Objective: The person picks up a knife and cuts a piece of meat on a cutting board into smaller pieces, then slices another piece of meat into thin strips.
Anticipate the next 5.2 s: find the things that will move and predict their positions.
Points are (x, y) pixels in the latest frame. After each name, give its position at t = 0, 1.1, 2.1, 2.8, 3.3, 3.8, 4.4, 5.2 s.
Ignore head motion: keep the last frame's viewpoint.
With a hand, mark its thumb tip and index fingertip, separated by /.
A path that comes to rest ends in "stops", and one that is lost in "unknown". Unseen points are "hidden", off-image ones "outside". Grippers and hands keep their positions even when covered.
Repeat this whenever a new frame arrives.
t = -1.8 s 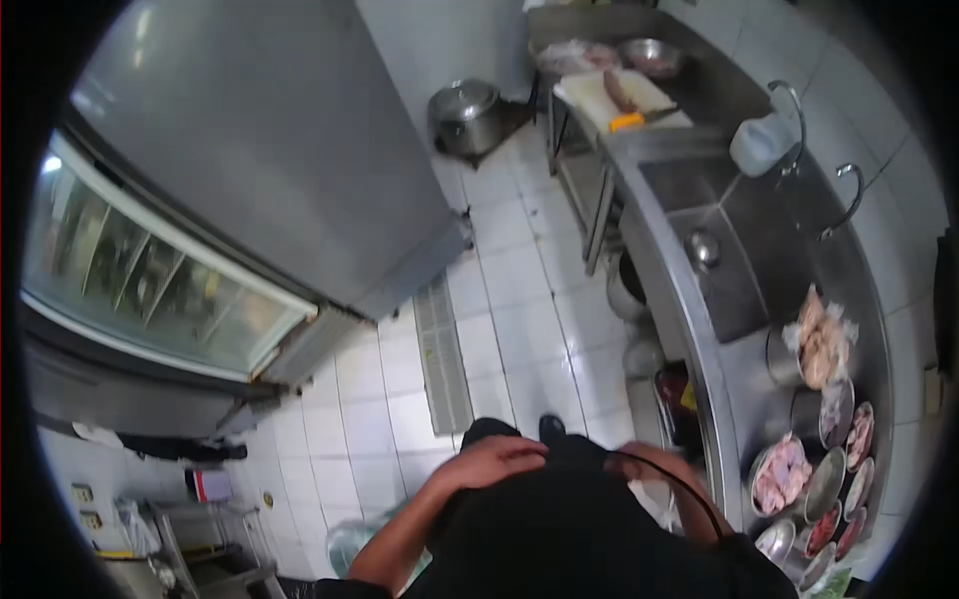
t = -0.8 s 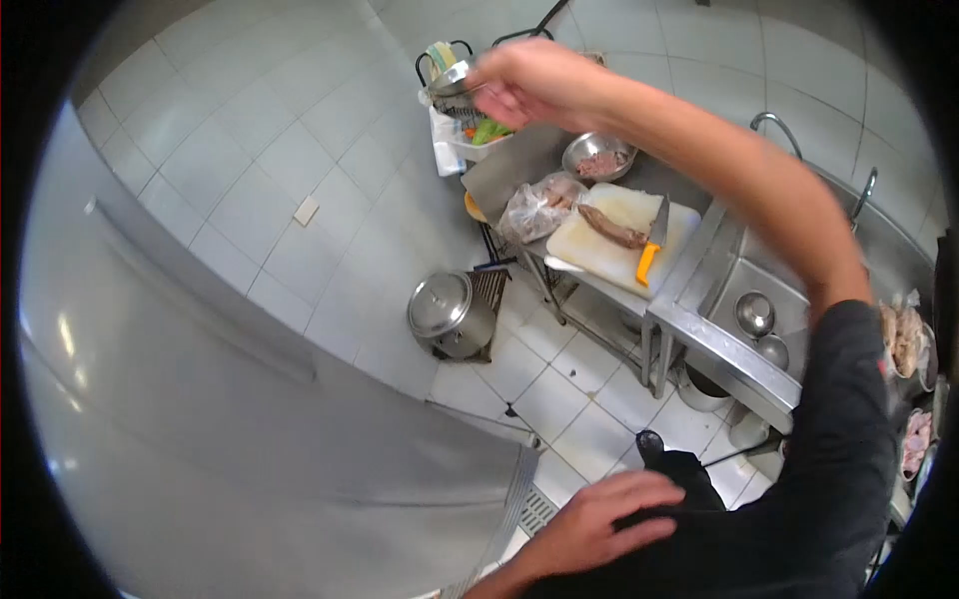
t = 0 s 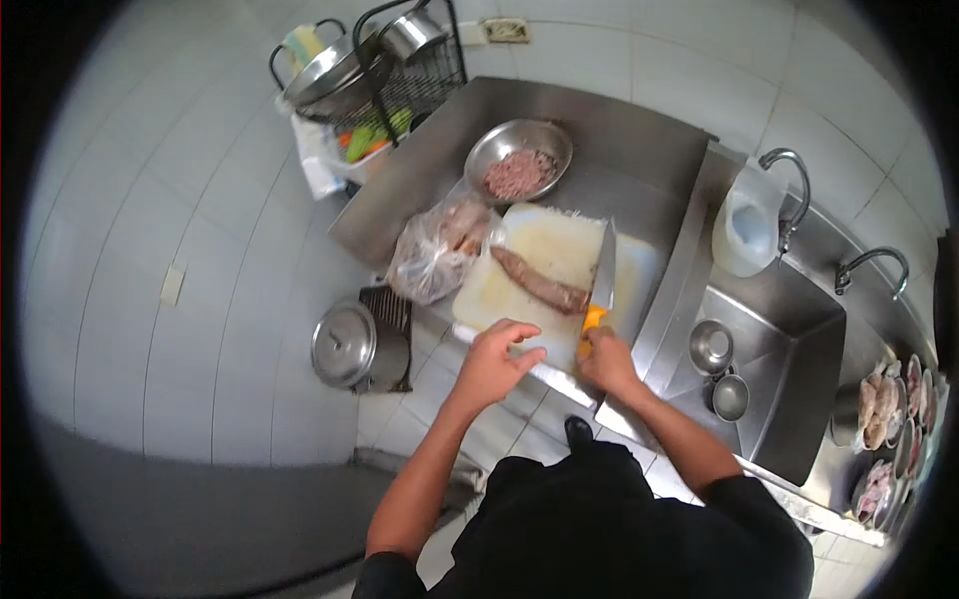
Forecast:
knife with orange handle: (602, 288) (603, 330) (572, 367) (560, 365) (563, 361) (558, 353) (562, 336) (576, 292)
thick piece of meat: (539, 285) (542, 274) (553, 284) (549, 283) (549, 283) (558, 283) stops
left hand: (541, 355)/(537, 334) (542, 294)/(541, 271) (522, 275)/(526, 250) (502, 270)/(505, 256) (500, 241)/(500, 234) (543, 298)/(548, 279) stops
right hand: (581, 353)/(587, 339) (583, 354)/(598, 351) (548, 406)/(563, 410) (539, 398)/(553, 400) (537, 397)/(554, 394) (537, 392)/(549, 394) (540, 370)/(553, 374) (555, 311)/(565, 312)

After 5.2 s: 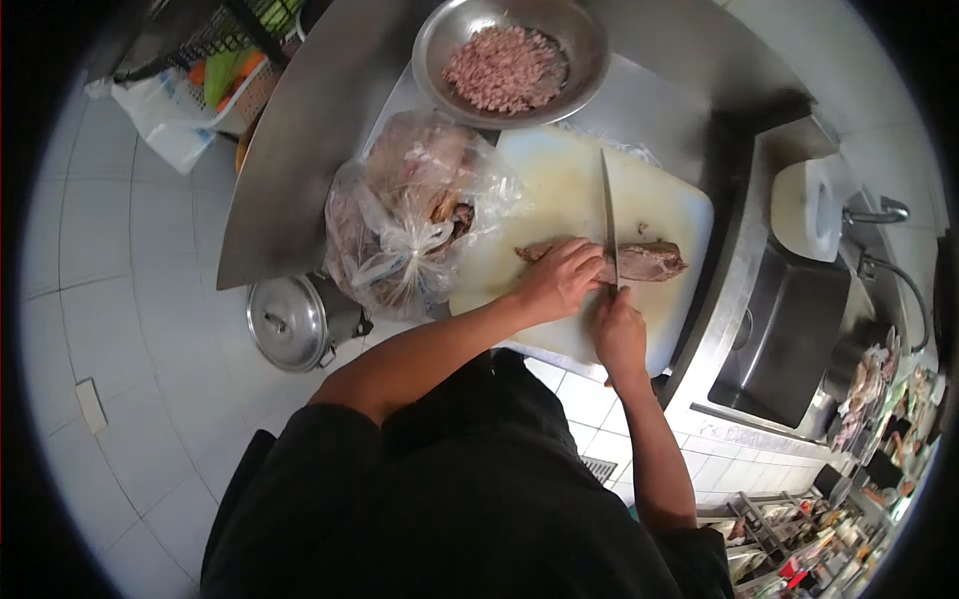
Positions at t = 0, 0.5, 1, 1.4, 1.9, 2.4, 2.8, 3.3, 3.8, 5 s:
knife with orange handle: (613, 255) (614, 319) (641, 423) (662, 425) (668, 394) (656, 413) (642, 395) (652, 400) (649, 396) (645, 390)
thick piece of meat: (617, 261) (653, 270) (669, 270) (651, 313) (650, 308) (658, 300) (640, 299) (650, 307) (630, 295) (641, 311)
tapered piece of meat: hidden (558, 241) (523, 217) stops
left hand: (595, 286)/(601, 266) (567, 259)/(580, 236) (665, 285)/(673, 242) (622, 314)/(660, 301) (597, 343)/(624, 325) (642, 309)/(656, 281) (637, 303)/(625, 292) (653, 304)/(644, 277) (638, 289)/(619, 261) (652, 282)/(648, 276)
right hand: (605, 302)/(615, 300) (608, 366)/(617, 363) (622, 474)/(627, 471) (637, 469)/(642, 469) (651, 433)/(655, 431) (639, 449)/(642, 448) (624, 435)/(630, 430) (633, 440)/(638, 441) (630, 438)/(636, 439) (626, 438)/(631, 437)

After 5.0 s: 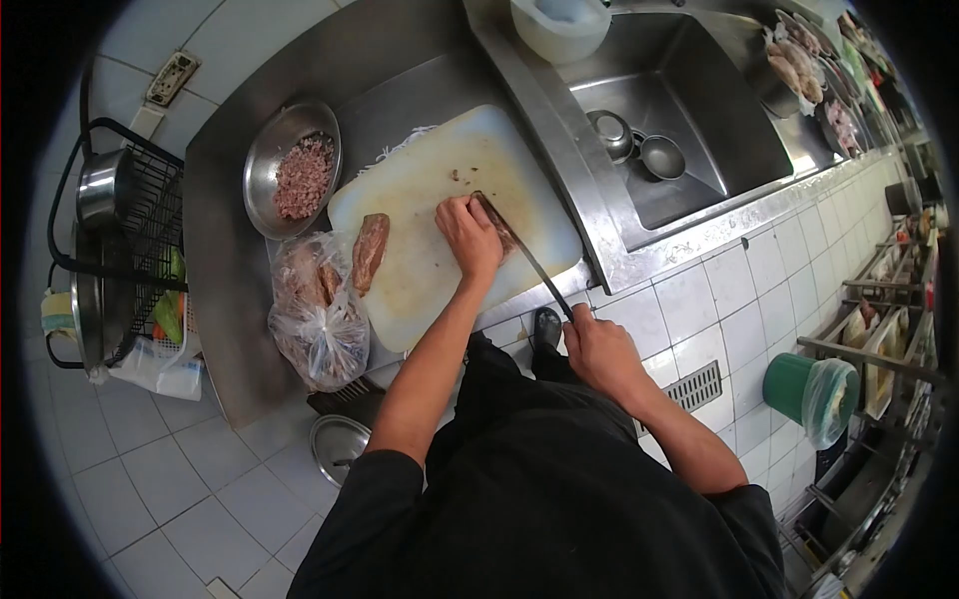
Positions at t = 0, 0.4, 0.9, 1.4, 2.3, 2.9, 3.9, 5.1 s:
knife with orange handle: (544, 277) (537, 262) (531, 255) (518, 235) (496, 213) (517, 242) (489, 214) (494, 218)
right hand: (568, 328)/(580, 325) (562, 311)/(570, 306) (556, 303)/(563, 298) (538, 277)/(544, 271) (518, 261)/(530, 259) (541, 291)/(549, 286) (513, 261)/(527, 258) (516, 263)/(522, 251)

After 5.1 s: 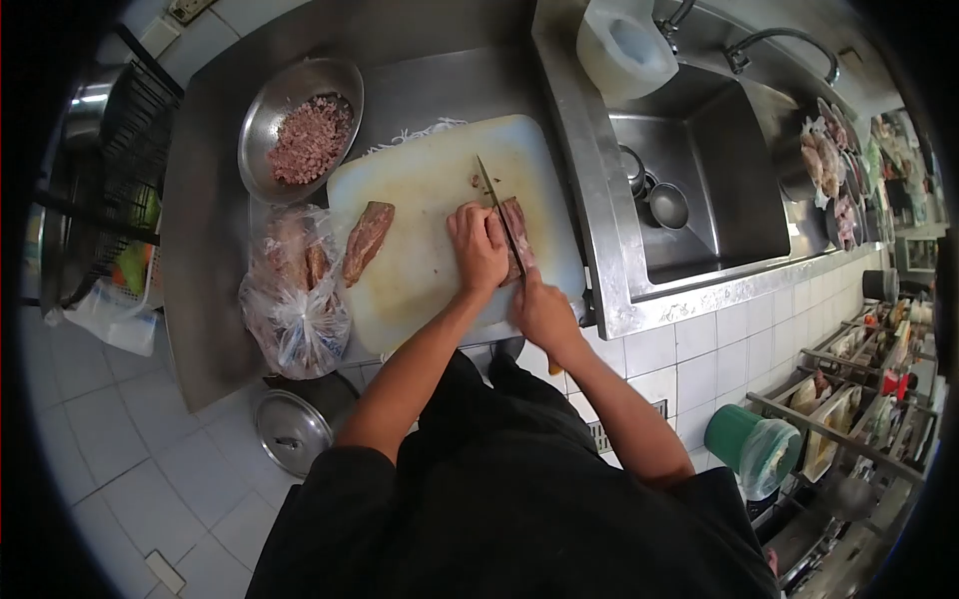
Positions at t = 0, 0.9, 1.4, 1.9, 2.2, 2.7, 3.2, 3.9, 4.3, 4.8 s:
knife with orange handle: (509, 238) (532, 293) (521, 278) (512, 255) (525, 281) (521, 278) (551, 322) (528, 289) (523, 280) (516, 267)
right hand: (523, 290)/(530, 278) (545, 347)/(557, 345) (535, 333)/(547, 328) (527, 305)/(540, 302) (539, 339)/(550, 334) (534, 333)/(545, 327) (568, 386)/(579, 382) (544, 348)/(555, 343) (538, 333)/(550, 326) (531, 322)/(542, 315)

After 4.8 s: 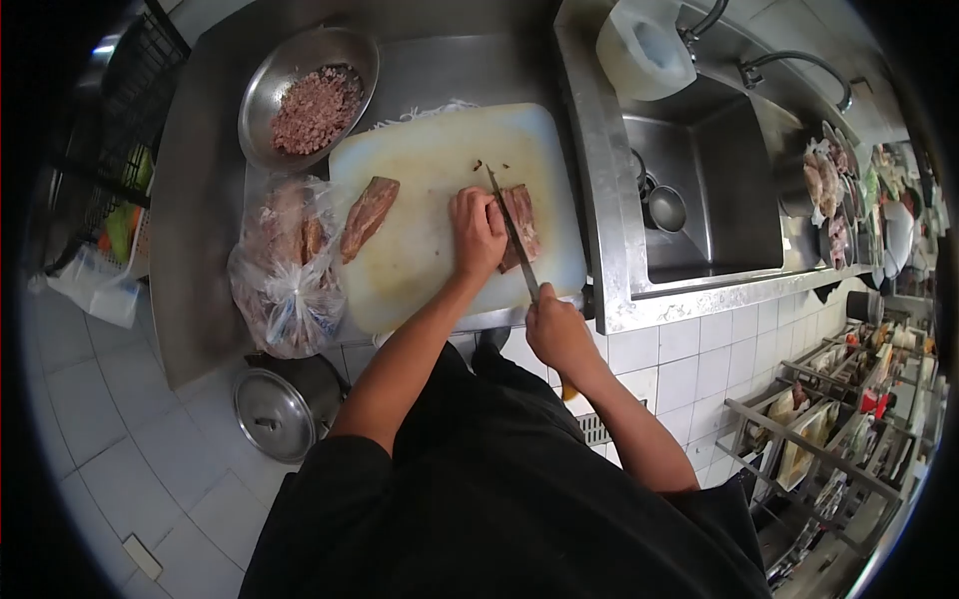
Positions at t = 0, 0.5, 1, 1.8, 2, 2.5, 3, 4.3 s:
knife with orange handle: (521, 255) (520, 255) (530, 289) (537, 296) (536, 293) (533, 271) (534, 281) (529, 293)
right hand: (533, 311)/(544, 305) (529, 306)/(538, 301) (545, 353)/(553, 347) (551, 354)/(561, 348) (552, 351)/(562, 347) (548, 330)/(558, 320) (550, 339)/(560, 331) (546, 347)/(551, 341)

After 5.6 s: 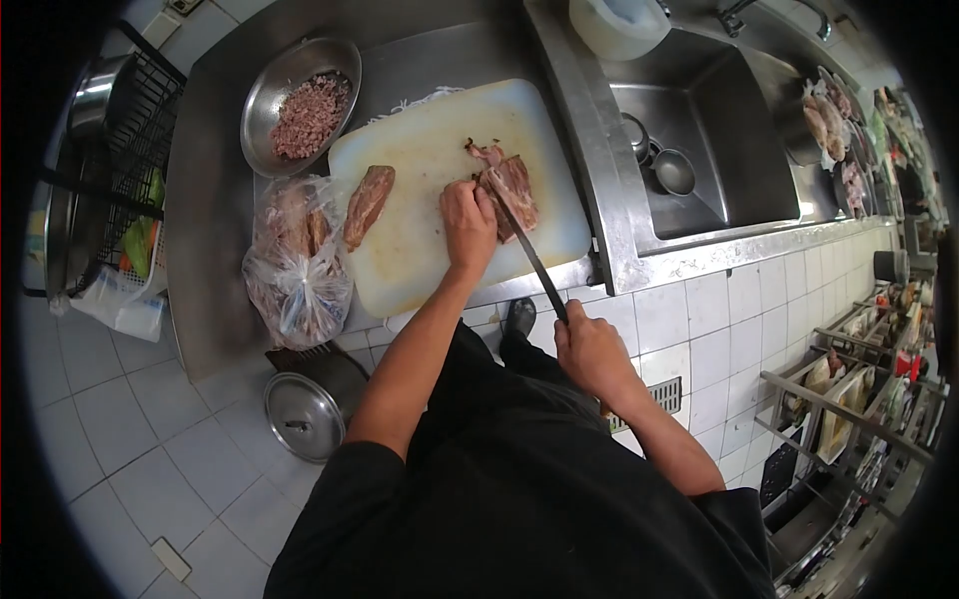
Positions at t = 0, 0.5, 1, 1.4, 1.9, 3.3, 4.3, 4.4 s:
knife with orange handle: (541, 271) (538, 248) (535, 258) (528, 247) (527, 239) (540, 253) (529, 251) (512, 222)
right hand: (561, 326)/(571, 319) (563, 309)/(575, 303) (559, 317)/(570, 311) (551, 301)/(561, 294) (550, 293)/(559, 288) (560, 307)/(573, 304) (550, 302)/(558, 294) (531, 276)/(541, 268)

